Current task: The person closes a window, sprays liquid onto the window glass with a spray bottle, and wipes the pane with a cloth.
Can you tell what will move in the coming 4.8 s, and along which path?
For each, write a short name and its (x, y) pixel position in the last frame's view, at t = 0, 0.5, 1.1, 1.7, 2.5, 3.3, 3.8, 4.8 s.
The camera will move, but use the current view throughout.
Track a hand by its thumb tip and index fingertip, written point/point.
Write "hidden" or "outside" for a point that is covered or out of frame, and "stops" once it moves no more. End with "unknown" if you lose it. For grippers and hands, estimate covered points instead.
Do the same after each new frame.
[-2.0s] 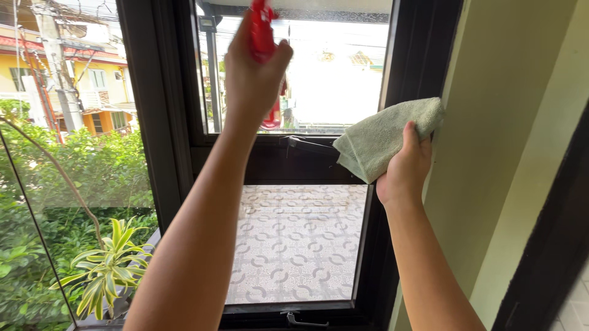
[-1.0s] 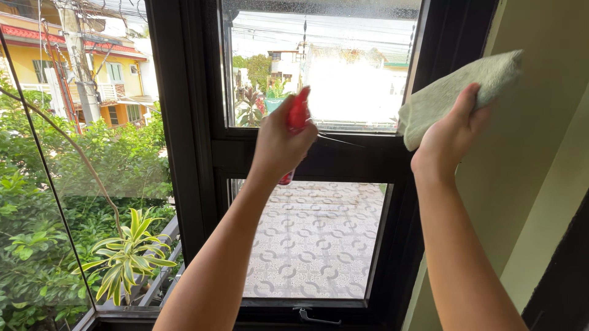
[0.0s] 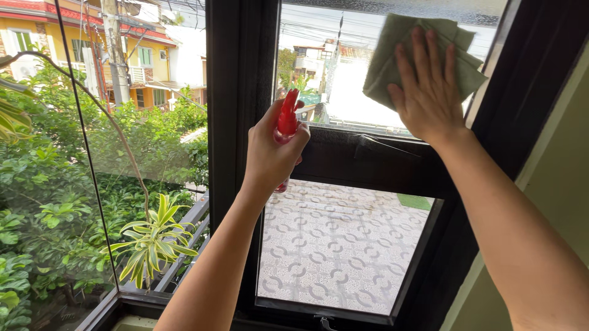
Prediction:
red spray bottle: (285, 136) (277, 128) (299, 137) (285, 106) (269, 33) (266, 1) (267, 6) (255, 8)
light green cloth: (421, 63) (331, 63) (435, 92) (409, 95) (388, 41) (381, 5) outside outside
left hand: (304, 128)/(301, 102) (295, 119)/(291, 95) (315, 132)/(314, 106) (302, 95)/(296, 67) (290, 20)/outside outside outside outside
right hand: (389, 86)/(404, 46) (304, 90)/(298, 53) (412, 130)/(393, 98) (393, 139)/(367, 111) (347, 65)/(352, 25) (337, 18)/outside outside outside

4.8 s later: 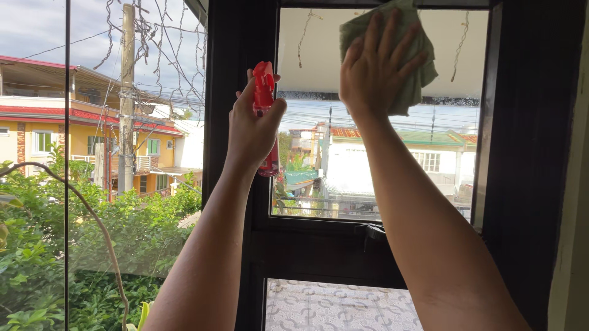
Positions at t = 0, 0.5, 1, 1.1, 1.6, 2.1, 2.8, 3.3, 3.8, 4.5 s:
red spray bottle: (265, 112) (267, 111) (267, 113) (266, 111) (272, 111) (272, 120) (266, 149) (261, 147) stops
light green cloth: (388, 55) (326, 43) (383, 50) (414, 51) (465, 56) (455, 121) (411, 175) (410, 77) (381, 79) (334, 164)
left hand: (281, 105)/(272, 79) (283, 98)/(277, 72) (283, 103)/(272, 72) (281, 102)/(270, 72) (289, 104)/(277, 70) (287, 103)/(279, 95) (283, 142)/(278, 113) (278, 138)/(269, 110) stops
right hand: (361, 39)/(384, 15) (290, 42)/(291, 11) (348, 49)/(352, 17) (377, 47)/(385, 12) (445, 41)/(464, 7) (428, 137)/(433, 99) (386, 212)/(364, 186) (377, 73)/(377, 45) (347, 88)/(346, 64) (317, 208)/(291, 186)

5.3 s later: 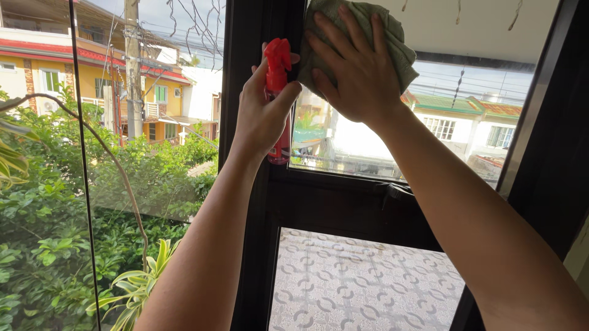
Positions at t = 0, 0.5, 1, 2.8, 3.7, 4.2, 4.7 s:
red spray bottle: (278, 97) (279, 102) (278, 104) (279, 99) (363, 121) (376, 126) (377, 135)
light green cloth: (359, 51) outside (356, 20) hidden (473, 102) (499, 25) (520, 28)
left hand: (297, 87)/(294, 58) (297, 90)/(289, 58) (296, 90)/(290, 66) (300, 88)/(297, 59) (391, 112)/(389, 76) (405, 116)/(392, 79) (406, 127)/(391, 87)
right hand: (313, 75)/(310, 36) outside (318, 40)/outside unknown

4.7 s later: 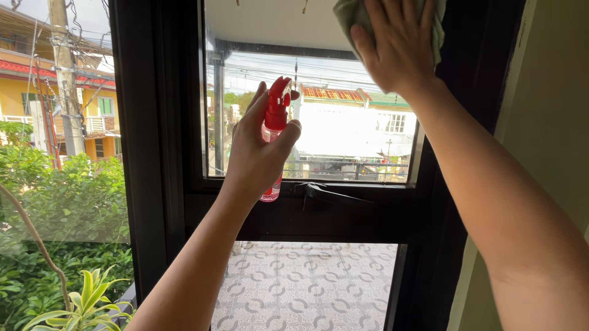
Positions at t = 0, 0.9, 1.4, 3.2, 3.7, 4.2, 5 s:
red spray bottle: (273, 136) (234, 160) (219, 161) (183, 104) (223, 115) (233, 159) outside
light green cloth: (390, 26) (362, 136) (279, 126) hidden hidden (386, 70) outside
left hand: (295, 126)/(282, 88) (255, 148)/(245, 101) (237, 149)/(230, 109) (206, 96)/(186, 49) (245, 105)/(230, 60) (260, 149)/(243, 101) outside
right hand: (355, 38)/outside (338, 178)/(314, 151) (252, 175)/(237, 150) unknown

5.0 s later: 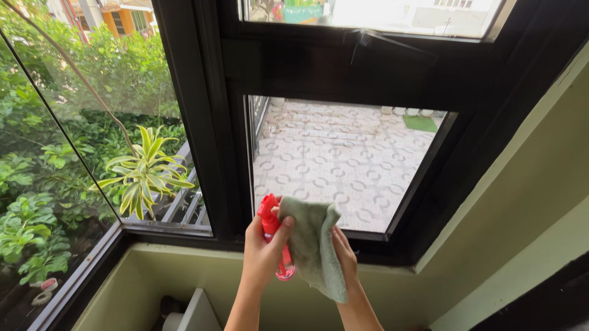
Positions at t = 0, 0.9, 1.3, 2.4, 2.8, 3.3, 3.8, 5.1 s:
red spray bottle: (275, 235) (210, 259) (243, 268) (240, 256) (257, 254) (285, 280) (270, 270) (247, 201)
light green cloth: (313, 244) (271, 281) (263, 291) (271, 288) (288, 268) (323, 269) (394, 237) (289, 124)
left hand: (291, 219)/(285, 199) (228, 255)/(216, 238) (259, 270)/(251, 248) (258, 266)/(257, 240) (272, 257)/(267, 232) (299, 266)/(299, 244) (285, 256)/(283, 235) (260, 193)/(239, 159)
right hand: (333, 227)/(314, 211) (310, 264)/(307, 252) (270, 279)/(266, 272) (309, 290)/(302, 278) (310, 258)/(319, 257) (347, 254)/(322, 249) (371, 238)/(375, 227) (262, 140)/(262, 109)

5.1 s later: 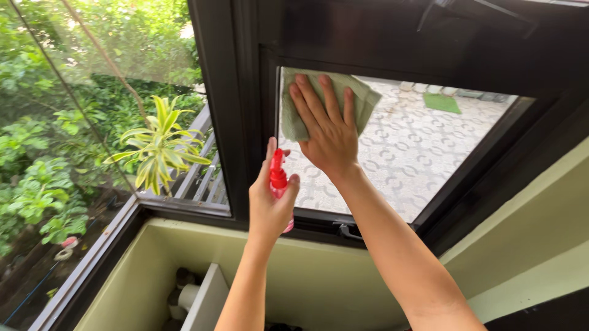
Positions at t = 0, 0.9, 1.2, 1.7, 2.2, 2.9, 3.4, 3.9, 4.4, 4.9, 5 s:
red spray bottle: (280, 188) (282, 191) (279, 193) (277, 192) (278, 194) (279, 206) (278, 218) (291, 222) (300, 230) (293, 241) (288, 244)
light green cloth: (328, 103) (452, 139) (399, 131) (325, 110) (407, 124) (414, 157) (335, 154) (329, 171) (412, 183) (387, 201) (378, 198)
left hand: (294, 179)/(271, 141) (293, 181)/(272, 142) (294, 181)/(274, 144) (290, 181)/(276, 148) (290, 184)/(272, 144) (294, 196)/(275, 157) (292, 209)/(275, 171) (305, 214)/(298, 188) (314, 223)/(305, 192) (305, 235)/(300, 213) (299, 237)/(294, 215)
right hand: (295, 120)/(298, 85) (412, 139)/(455, 117) (355, 133)/(384, 108) (293, 129)/(296, 94) (357, 141)/(369, 110) (376, 159)/(405, 137) (304, 166)/(313, 139) (313, 184)/(298, 161) (379, 198)/(382, 172) (360, 215)/(358, 193) (351, 211)/(347, 190)

